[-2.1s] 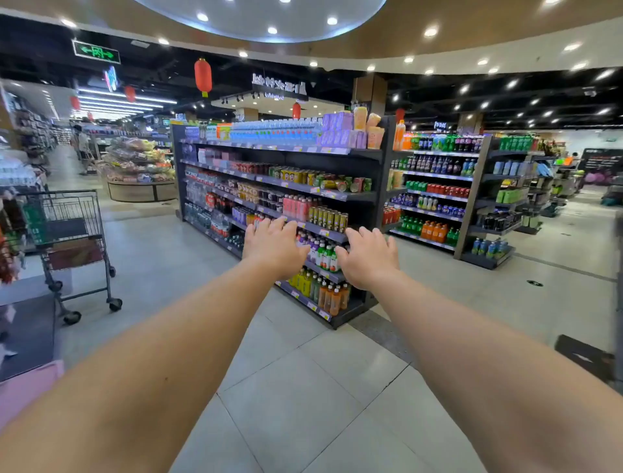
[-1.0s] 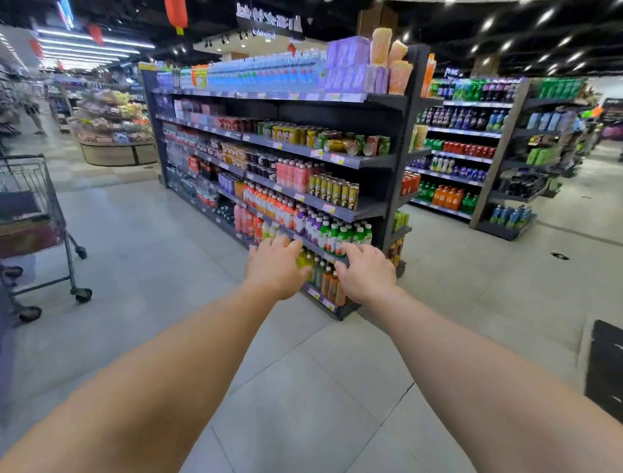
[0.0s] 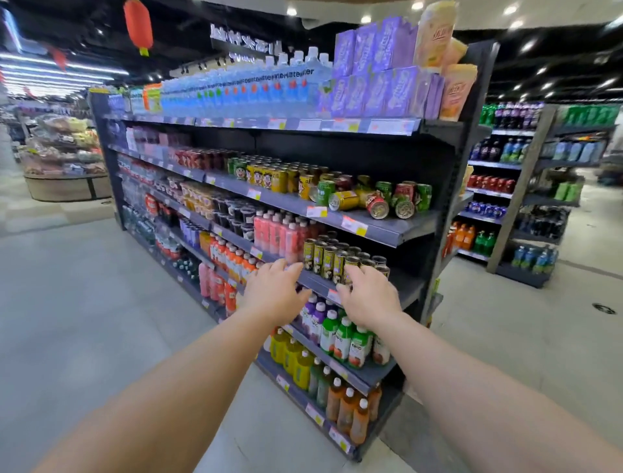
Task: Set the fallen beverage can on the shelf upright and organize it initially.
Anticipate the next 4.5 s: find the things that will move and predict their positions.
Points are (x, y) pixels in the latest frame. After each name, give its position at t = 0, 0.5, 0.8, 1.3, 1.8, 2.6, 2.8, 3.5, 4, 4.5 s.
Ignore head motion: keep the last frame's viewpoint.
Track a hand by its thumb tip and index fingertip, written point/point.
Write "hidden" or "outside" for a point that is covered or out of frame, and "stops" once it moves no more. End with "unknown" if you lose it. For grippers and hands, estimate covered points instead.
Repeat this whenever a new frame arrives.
left hand: (311, 286)/(301, 260) (303, 228)/(303, 211) (310, 214)/(309, 201) (311, 191)/(311, 179) (317, 187)/(323, 175) (318, 185)/(322, 185) (316, 179)/(320, 183) (304, 190)/(318, 180) (312, 191)/(319, 175) (323, 204)/(327, 189)
right hand: (339, 282)/(347, 267) (322, 227)/(334, 222) (321, 206)/(332, 200) (318, 187)/(328, 178) (319, 187)/(340, 175) (316, 190)/(335, 177) (317, 190)/(335, 178) (317, 194)/(336, 176) (333, 196)/(346, 189) (351, 207)/(340, 187)

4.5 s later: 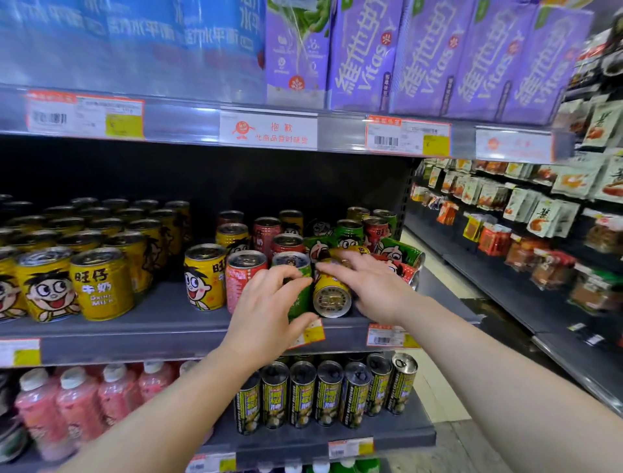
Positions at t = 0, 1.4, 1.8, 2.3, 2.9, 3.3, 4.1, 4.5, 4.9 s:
yellow milk can: (332, 290) (331, 275) (329, 271) stops
red milk can: (401, 272) (383, 284) (381, 283) (369, 282) (375, 281) (370, 258) stops
yellow milk can: (357, 258) (357, 258) (365, 254) (377, 262) (419, 267) stops
green milk can: (401, 255) (401, 255) (401, 255) (401, 255) (401, 255) (407, 253) (422, 280) (414, 284) (416, 284)
left hand: (314, 318)/(306, 277) (394, 303)/(356, 271) (404, 296)/(360, 270) (383, 299)/(350, 275) (406, 295)/(376, 272) (425, 271)/(394, 251) (457, 276)/(397, 247) (454, 259)/(386, 246) (439, 262)/(401, 255)
right hand: (357, 294)/(318, 261) (379, 279)/(383, 253) (371, 270)/(368, 234) (368, 280)/(371, 251) (422, 236)/(424, 221) (418, 264)/(415, 238) (451, 293)/(418, 259) (447, 289)/(406, 260) (450, 287)/(419, 262)

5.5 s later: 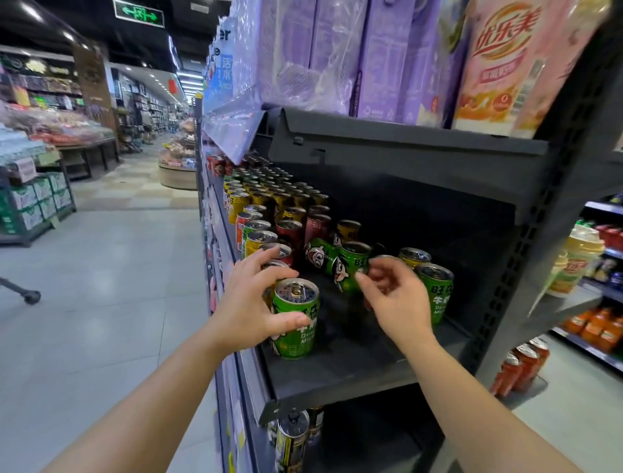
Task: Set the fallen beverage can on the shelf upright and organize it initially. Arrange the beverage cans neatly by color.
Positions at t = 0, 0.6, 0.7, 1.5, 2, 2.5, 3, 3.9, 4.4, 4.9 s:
red milk can: (383, 277) (365, 290) (353, 295) (334, 307) stops
left hand: (306, 314)/(298, 271) (307, 312)/(298, 273) (307, 314)/(299, 274) (333, 317)/(334, 265) (327, 321)/(330, 275) (310, 256)/(314, 241) (306, 253)/(307, 242) (309, 257)/(306, 236) (308, 260)/(313, 233) (310, 252)/(313, 227)
right hand: (356, 275)/(366, 263) (355, 287)/(376, 259) (348, 293)/(370, 262) (352, 279)/(370, 242) (348, 288)/(356, 256) (366, 267)/(362, 252) (368, 248)/(361, 241) (344, 257)/(347, 244) (335, 252)/(341, 245) (316, 244)/(320, 225)

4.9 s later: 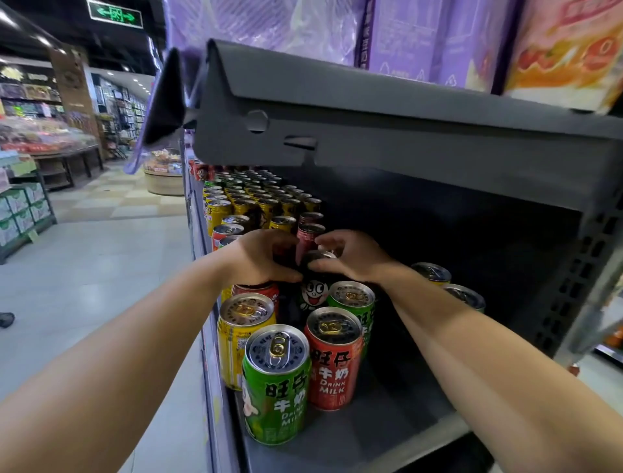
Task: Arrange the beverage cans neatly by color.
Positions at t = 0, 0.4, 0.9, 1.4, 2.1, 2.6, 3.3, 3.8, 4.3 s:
green milk can: (316, 283) (314, 281) (314, 280) (311, 282) (304, 281) (300, 290) (304, 270) stops
dark green can: hidden hidden (365, 269) (353, 273) (339, 274) stops
left hand: (301, 276)/(304, 243) (306, 279)/(311, 256) (304, 270)/(306, 262) (303, 270)/(304, 261) (299, 261)/(295, 260) (318, 275)/(320, 257) (285, 289)/(287, 277) (295, 288)/(293, 273) (310, 278)/(306, 263)
right hand: (309, 264)/(313, 239) (348, 271)/(346, 248) (352, 267)/(360, 255) (355, 240)/(353, 259) (360, 273)/(350, 249) (392, 263)/(377, 255) (379, 273)/(367, 269) (385, 290)/(370, 283) (379, 287)/(361, 277)

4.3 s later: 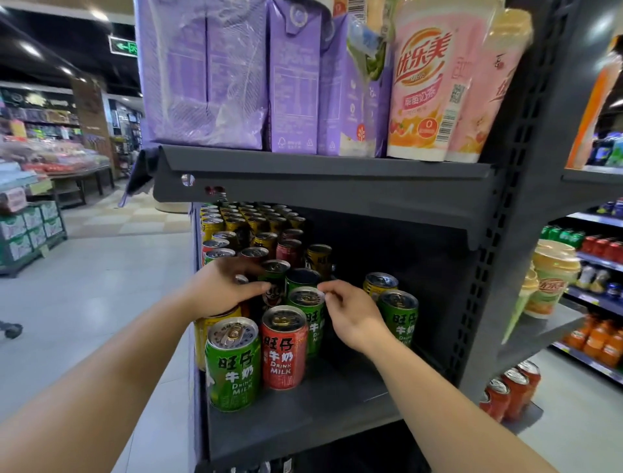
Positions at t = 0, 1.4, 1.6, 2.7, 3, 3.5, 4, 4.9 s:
yellow milk can: (212, 332) (212, 332) (212, 332) (194, 324) (206, 322) (220, 300) stops
green milk can: (233, 364) (233, 364) (233, 364) (229, 364) (243, 364) (244, 368) (275, 391) (267, 346)
red milk can: (283, 347) (283, 347) (283, 347) (283, 347) (283, 347) (283, 347) (278, 345) (261, 314)
left hand: (270, 282)/(270, 270) (227, 280)/(245, 283) (217, 276)/(244, 279) (181, 336)/(241, 291) (196, 332)/(254, 298) (251, 294)/(290, 270) (267, 340)/(299, 321) (246, 307)/(270, 291)
right hand: (330, 290)/(317, 283) (252, 274)/(264, 270) (239, 266)/(253, 261) (181, 342)/(251, 318) (198, 348)/(262, 319) (206, 349)/(263, 317) (232, 369)/(292, 353) (238, 333)/(273, 313)

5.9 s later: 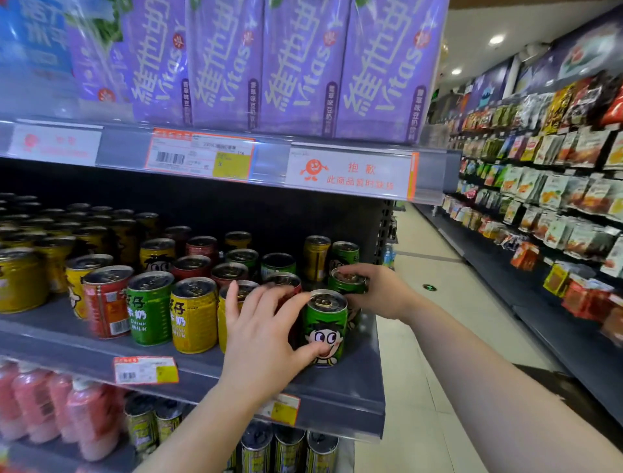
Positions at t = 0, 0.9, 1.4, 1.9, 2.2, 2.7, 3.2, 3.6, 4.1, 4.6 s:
green milk can: (324, 328) (339, 320) stops
red milk can: (283, 289) (286, 292) (281, 286) (283, 307) stops
green milk can: (242, 260) (242, 260) (242, 260) (242, 260) (242, 260) (244, 263) (259, 263) (288, 262) stops
dark green can: (278, 265) (278, 265) (278, 265) (278, 265) (278, 265) (278, 264) (289, 267) (310, 284) (311, 286) (307, 300)
left hand: (328, 347)/(309, 300) (342, 336)/(318, 293) (342, 332)/(310, 290) (307, 299)/(282, 280) (268, 277)/(259, 249) (260, 282)/(254, 253) (274, 283)/(266, 255) (303, 288)/(294, 262) (241, 307)/(246, 258) (239, 332)/(241, 287)
right hand: (343, 299)/(337, 272) (349, 268)/(356, 242) (350, 271)/(349, 252) (355, 254)/(342, 239) (310, 265)/(304, 244) (299, 274)/(283, 252) (303, 268)/(298, 256) (318, 275)/(318, 264) (311, 267)/(311, 256) (281, 257)/(280, 257)

